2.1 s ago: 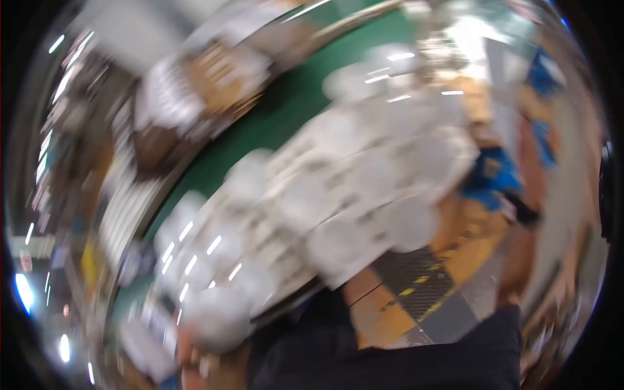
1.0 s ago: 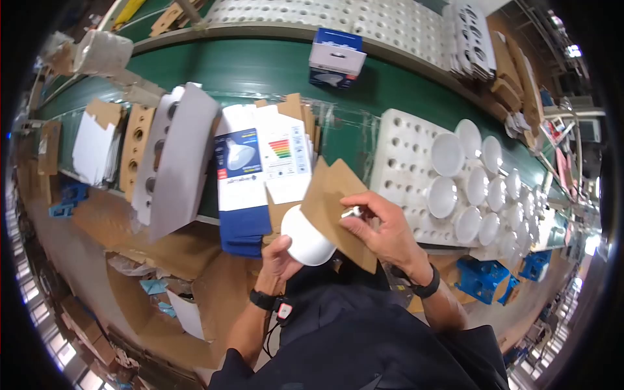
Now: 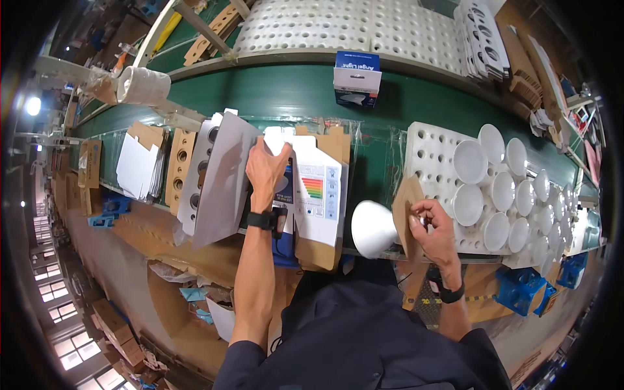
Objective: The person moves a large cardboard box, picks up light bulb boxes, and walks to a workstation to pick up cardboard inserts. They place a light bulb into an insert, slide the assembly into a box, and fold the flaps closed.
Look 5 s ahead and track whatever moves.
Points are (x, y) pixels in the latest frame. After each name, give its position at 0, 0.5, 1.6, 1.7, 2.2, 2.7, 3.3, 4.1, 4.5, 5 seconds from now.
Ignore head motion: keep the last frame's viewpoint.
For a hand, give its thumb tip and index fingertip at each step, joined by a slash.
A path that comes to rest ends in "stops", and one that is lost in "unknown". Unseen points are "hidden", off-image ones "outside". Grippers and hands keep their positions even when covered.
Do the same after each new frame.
white LED light bulb: (376, 228) (359, 268) (363, 271) (358, 276) (368, 261) (364, 249) (370, 230) (398, 270) (391, 210) (424, 175)
brown cardboard insert: (408, 219) (374, 244) (369, 243) (367, 248) (375, 236) (378, 228) (372, 229) (376, 244) (392, 216) (435, 176)
blue and white light bulb box: (304, 195) (278, 214) (288, 247) (290, 247) (311, 228) (302, 216) (308, 214) (297, 218) (296, 219) (307, 217)
left hand: (286, 146)/(267, 142) (279, 155)/(278, 134) (306, 211)/(330, 199) (306, 212)/(329, 202) (300, 231)/(292, 204) (304, 190)/(274, 170) (308, 190)/(276, 158) (321, 219)/(288, 177) (296, 199)/(268, 167) (311, 188)/(288, 163)
right hand: (409, 219)/(412, 204) (382, 250)/(364, 205) (373, 245)/(350, 201) (370, 251)/(350, 208) (377, 234)/(360, 207) (379, 229)/(368, 207) (373, 232)/(355, 198) (368, 240)/(353, 215) (393, 218)/(380, 200) (432, 171)/(437, 160)

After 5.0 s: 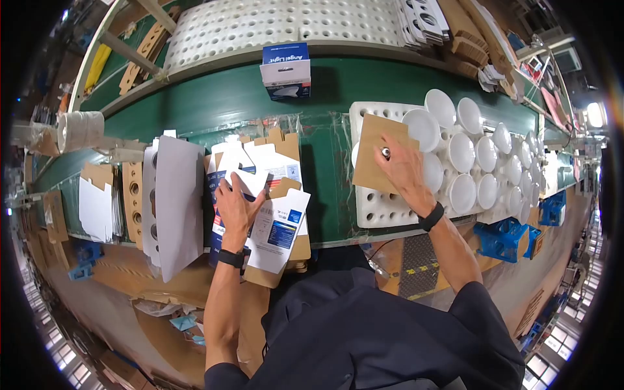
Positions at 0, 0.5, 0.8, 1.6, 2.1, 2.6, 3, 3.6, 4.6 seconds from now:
white LED light bulb: (372, 154) (373, 158) (373, 158) (374, 155) (284, 184) (272, 201) (275, 209) (270, 198) hidden
brown cardboard insert: (384, 154) (390, 156) (390, 156) (387, 155) (314, 155) (284, 183) (283, 197) (285, 176) (265, 201)
blue and white light bulb box: (263, 222) (271, 228) (263, 235) (256, 215) (255, 223) (262, 227) (263, 233) (261, 225) (266, 219)
left hand: (260, 193)/(232, 173) (264, 206)/(225, 170) (265, 240)/(223, 194) (266, 245)/(231, 204) (268, 252)/(232, 210) (274, 255)/(237, 215) (276, 255)/(234, 222) (278, 252)/(232, 220) (286, 249)/(240, 220)
right hand: (379, 149)/(383, 136) (300, 195)/(310, 177) (291, 199)/(309, 203) (388, 160)/(389, 148) (306, 140)/(310, 147) (274, 174)/(289, 181) (276, 193)/(286, 197) (284, 172)/(292, 176) (268, 204)/(273, 203)

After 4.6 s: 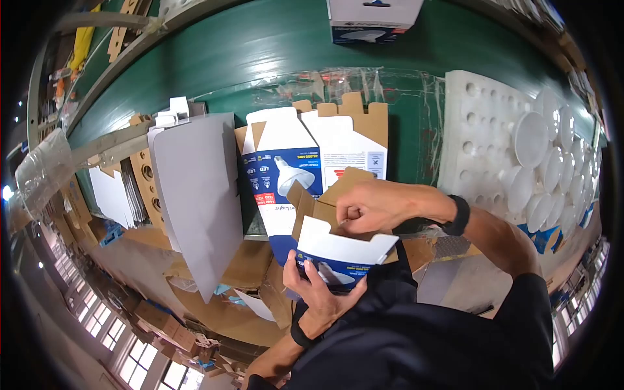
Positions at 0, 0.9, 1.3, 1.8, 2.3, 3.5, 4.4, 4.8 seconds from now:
brown cardboard insert: (336, 216) (295, 223) (309, 214) (321, 202) (318, 202) (352, 210) (325, 239) (319, 246)
blue and white light bulb box: (338, 244) (319, 256) (314, 248) (329, 239) (317, 247) (329, 256) (327, 248) (316, 238)
left hand: (359, 275)/(306, 260) (347, 286)/(285, 271) (344, 284)/(275, 267) (362, 287)/(321, 271) (390, 247)/(362, 216) (276, 215)/(268, 180) (268, 210)/(281, 196) (267, 213)/(277, 197)
right hand: (344, 229)/(348, 220) (286, 226)/(295, 215) (307, 212)/(322, 203) (317, 196)/(339, 193) (315, 199)/(331, 188) (357, 208)/(362, 206) (329, 247)/(330, 242) (330, 240)/(323, 235)

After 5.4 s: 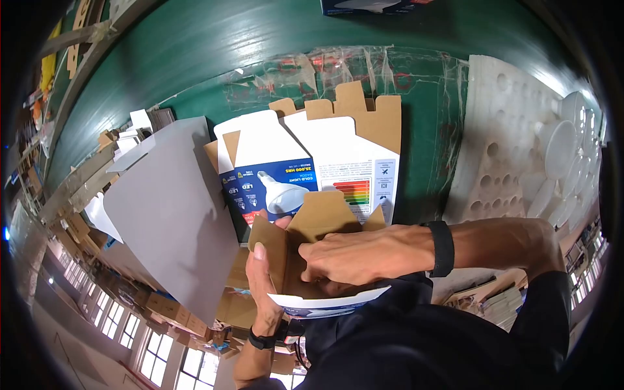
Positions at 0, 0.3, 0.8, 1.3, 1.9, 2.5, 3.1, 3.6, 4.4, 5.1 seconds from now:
white LED light bulb: (325, 276) (325, 275) (325, 274) hidden hidden hidden hidden hidden hidden (316, 298)
brown cardboard insert: (314, 283) (308, 279) (325, 273) (324, 257) hidden hidden hidden hidden hidden hidden
blue and white light bulb box: (317, 268) (315, 265) (324, 268) (321, 273) (323, 280) (326, 286) (330, 288) (330, 284) (328, 298) (318, 311)
left hand: (255, 245)/(266, 217) (269, 254)/(261, 209) (268, 259)/(270, 214) (283, 271)/(271, 220) (300, 270)/(304, 249) (312, 279)/(310, 240) (317, 286)/(312, 231) (318, 285)/(318, 230) (258, 324)/(282, 283) (271, 336)/(266, 287)
right hand: (330, 283)/(310, 275) (328, 280)/(315, 273) (359, 284)/(403, 197) (351, 265)/(380, 212) (342, 258)/(345, 227) (331, 280)/(323, 242) (331, 290)/(325, 242) (334, 277)/(331, 240) (373, 269)/(346, 219) (338, 319)/(325, 310)

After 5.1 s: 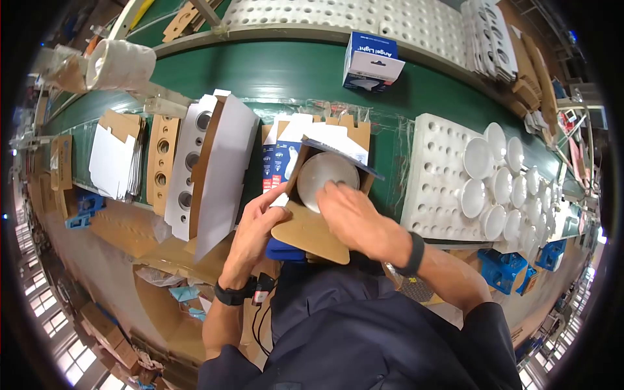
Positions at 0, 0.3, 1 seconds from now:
white LED light bulb: (327, 179) (320, 184) (330, 194)
left hand: (288, 210)/(290, 185) (277, 221)/(279, 187) (318, 210)/(325, 207)
right hand: (334, 212)/(327, 203) (322, 206)/(325, 200) (338, 234)/(345, 226)

